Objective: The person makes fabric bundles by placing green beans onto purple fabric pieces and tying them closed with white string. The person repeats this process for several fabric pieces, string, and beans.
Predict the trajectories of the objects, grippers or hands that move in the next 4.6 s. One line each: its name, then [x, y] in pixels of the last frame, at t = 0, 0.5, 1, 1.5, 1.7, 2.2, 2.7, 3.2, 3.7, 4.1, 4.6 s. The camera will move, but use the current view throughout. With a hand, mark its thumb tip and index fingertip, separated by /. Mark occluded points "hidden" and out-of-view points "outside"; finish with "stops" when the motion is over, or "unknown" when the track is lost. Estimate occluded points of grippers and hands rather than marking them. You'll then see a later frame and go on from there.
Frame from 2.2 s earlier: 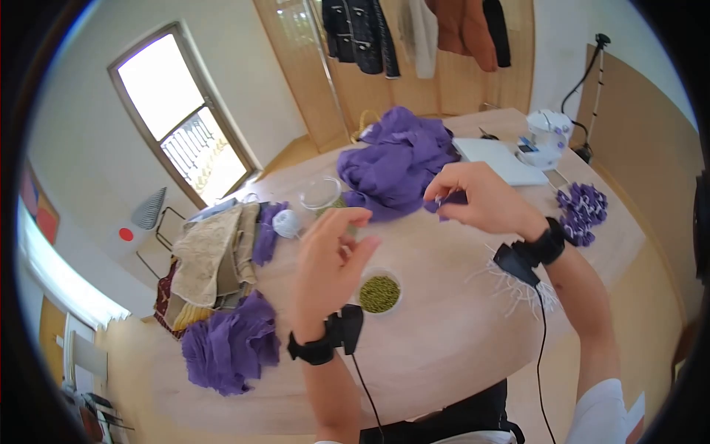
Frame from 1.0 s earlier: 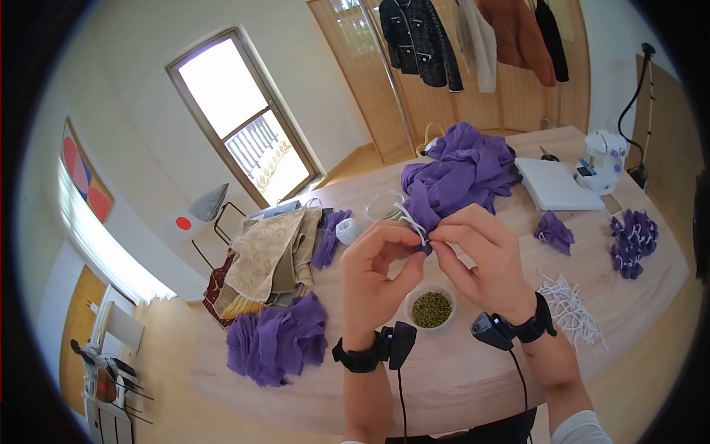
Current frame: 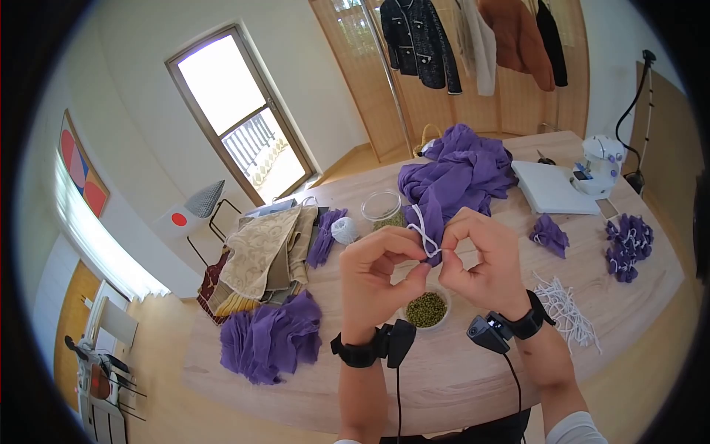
purple fabric piece: [427, 224] [432, 215] [432, 217] [429, 214] [435, 215] [400, 212] [395, 211] [411, 218] [415, 266] [422, 293] [420, 300]
short white string: [425, 236] [422, 224] [417, 223] [416, 225] [426, 227] [518, 216] hidden hidden hidden hidden hidden
left hand: [426, 270]/[422, 256] [428, 249]/[420, 235] [418, 243]/[411, 235] [420, 250]/[412, 238] [427, 249]/[419, 237] [378, 238]/[374, 233] [373, 239]/[368, 234] [380, 239]/[379, 227] [394, 256]/[401, 250] [404, 280]/[412, 275] [405, 288]/[407, 283]
right hand: [444, 257]/[450, 248] [439, 246]/[446, 239] [450, 231]/[457, 226] [438, 249]/[438, 239] [445, 248]/[447, 238] [539, 190]/[542, 190] [570, 257]/[572, 253] [484, 222]/[484, 198] [414, 256]/[415, 258] [427, 288]/[423, 280] [421, 298]/[424, 283]

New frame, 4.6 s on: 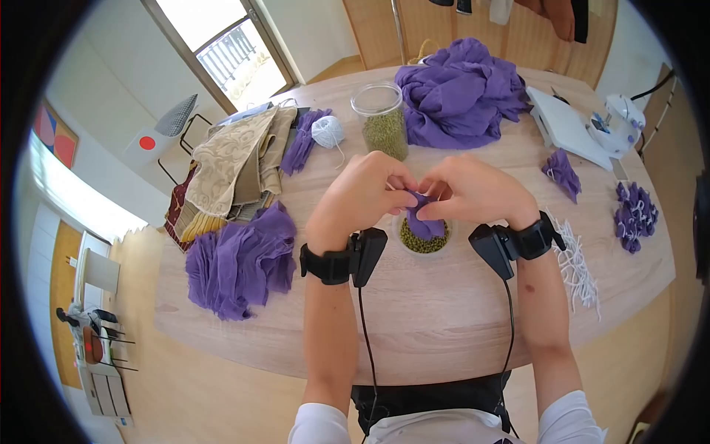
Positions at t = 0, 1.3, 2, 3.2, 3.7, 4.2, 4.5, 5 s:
purple fabric piece: [424, 219] [422, 206] [432, 184] [439, 185] [201, 189] [236, 259] hidden hidden
left hand: [406, 200]/[408, 194] [407, 198]/[401, 184] [403, 187]/[393, 175] [443, 186]/[427, 155] [213, 183]/[215, 178] [200, 203]/[200, 189] [212, 139]/[280, 126] [390, 101]/[408, 139]
right hand: [428, 216]/[429, 197] [444, 184]/[436, 174] [441, 145]/[437, 140] [429, 150]/[427, 139] [510, 78]/[499, 56] [507, 79]/[502, 59] [558, 74]/[547, 62] [573, 136]/[574, 134]

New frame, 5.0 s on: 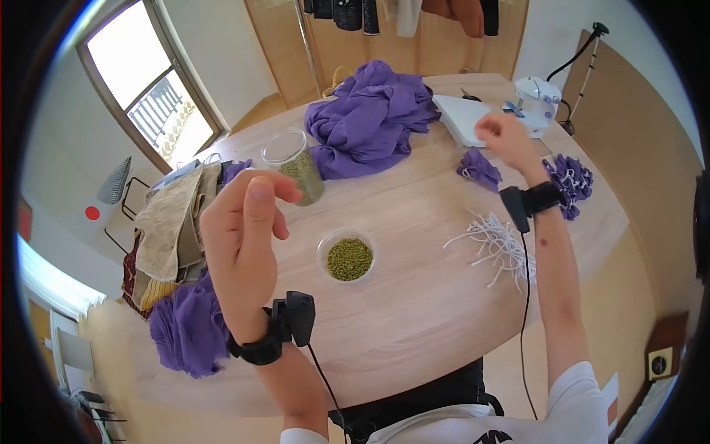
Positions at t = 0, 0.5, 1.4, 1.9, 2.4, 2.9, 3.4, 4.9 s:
purple fabric piece: [479, 169] [446, 174] [412, 216] [413, 215] [386, 234] [381, 238] [360, 262] [410, 240]
short white string: hidden [428, 163] [355, 211] [352, 211] [348, 235] [350, 238] [343, 241] [362, 226]
left hand: [261, 173]/[291, 194] [304, 186]/[302, 183] [345, 220]/[333, 194] [338, 213]/[338, 200] [325, 214]/[328, 208] [330, 220]/[329, 213] [318, 219]/[316, 211] [335, 216]/[333, 206]
right hand: [477, 133]/[479, 130] [443, 153]/[441, 151] [369, 202]/[357, 188] [365, 199]/[355, 185] [349, 205]/[340, 192] [355, 206]/[343, 193] [350, 215]/[338, 203] [369, 207]/[358, 189]

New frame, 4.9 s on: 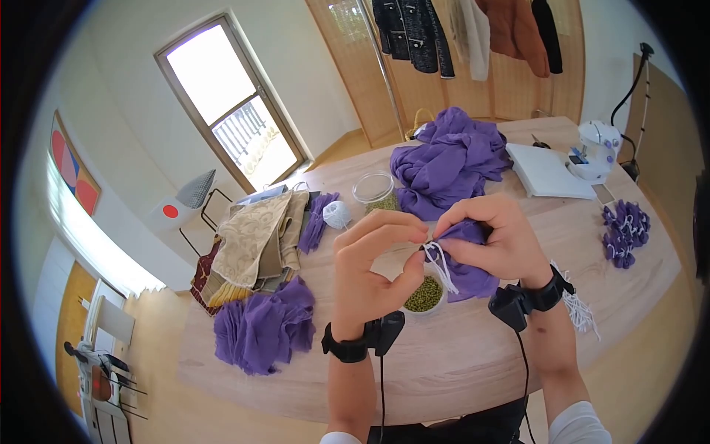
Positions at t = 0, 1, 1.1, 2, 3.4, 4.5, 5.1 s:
purple fabric piece: [467, 266] [464, 266] [463, 266] [465, 264] [556, 254] [429, 278] [416, 282]
short white string: [438, 262] [434, 257] [433, 258] [429, 247] hidden hidden hidden
left hand: [418, 252]/[418, 244] [411, 244]/[402, 225] [410, 246]/[403, 225] [411, 233]/[412, 225] [514, 257]/[500, 223] [404, 245]/[407, 243] [402, 266]/[404, 261]
right hand: [445, 248]/[438, 233] [441, 247]/[437, 235] [440, 247]/[437, 234] [444, 247]/[439, 236] [543, 232]/[542, 223] [416, 255]/[422, 252] [420, 254]/[428, 256]

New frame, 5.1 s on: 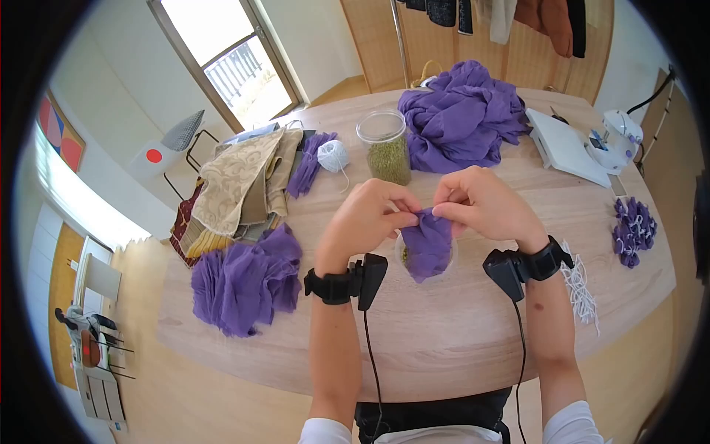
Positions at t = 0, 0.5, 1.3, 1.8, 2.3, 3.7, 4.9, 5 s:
purple fabric piece: [427, 243] [428, 245] [430, 238] [427, 231] [428, 214] [465, 206] [261, 260] hidden
left hand: [411, 222]/[414, 216] [402, 225]/[410, 215] [393, 218]/[403, 206] [387, 217]/[394, 203] [379, 201]/[386, 194] [399, 249]/[392, 246] [257, 213]/[214, 191] [285, 203]/[223, 169]
right hand: [437, 211]/[446, 214] [445, 221]/[443, 216] [457, 225]/[455, 214] [462, 218]/[457, 212] [466, 194]/[461, 185] [507, 171]/[504, 161] [492, 175]/[480, 135] [486, 176]/[474, 138]

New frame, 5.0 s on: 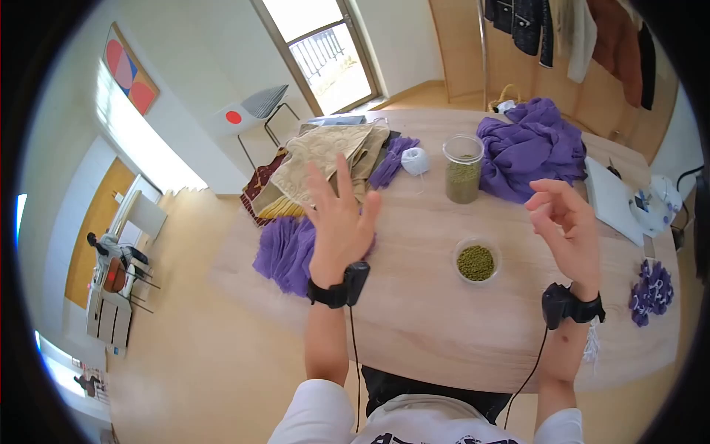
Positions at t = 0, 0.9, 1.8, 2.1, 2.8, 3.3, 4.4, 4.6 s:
left hand: [389, 197]/[338, 156] [529, 279]/[516, 187] [491, 215]/[448, 235] [469, 194]/[448, 222] [489, 198]/[470, 216] [516, 220]/[504, 217] [368, 375]/[346, 374] [362, 350]/[343, 338]
right hand: [534, 214]/[533, 186] [494, 216]/[490, 187] [558, 189]/[564, 226] [570, 180]/[562, 224] [563, 181]/[553, 219] [560, 204]/[550, 204] [586, 176]/[570, 180] [545, 177]/[543, 186]

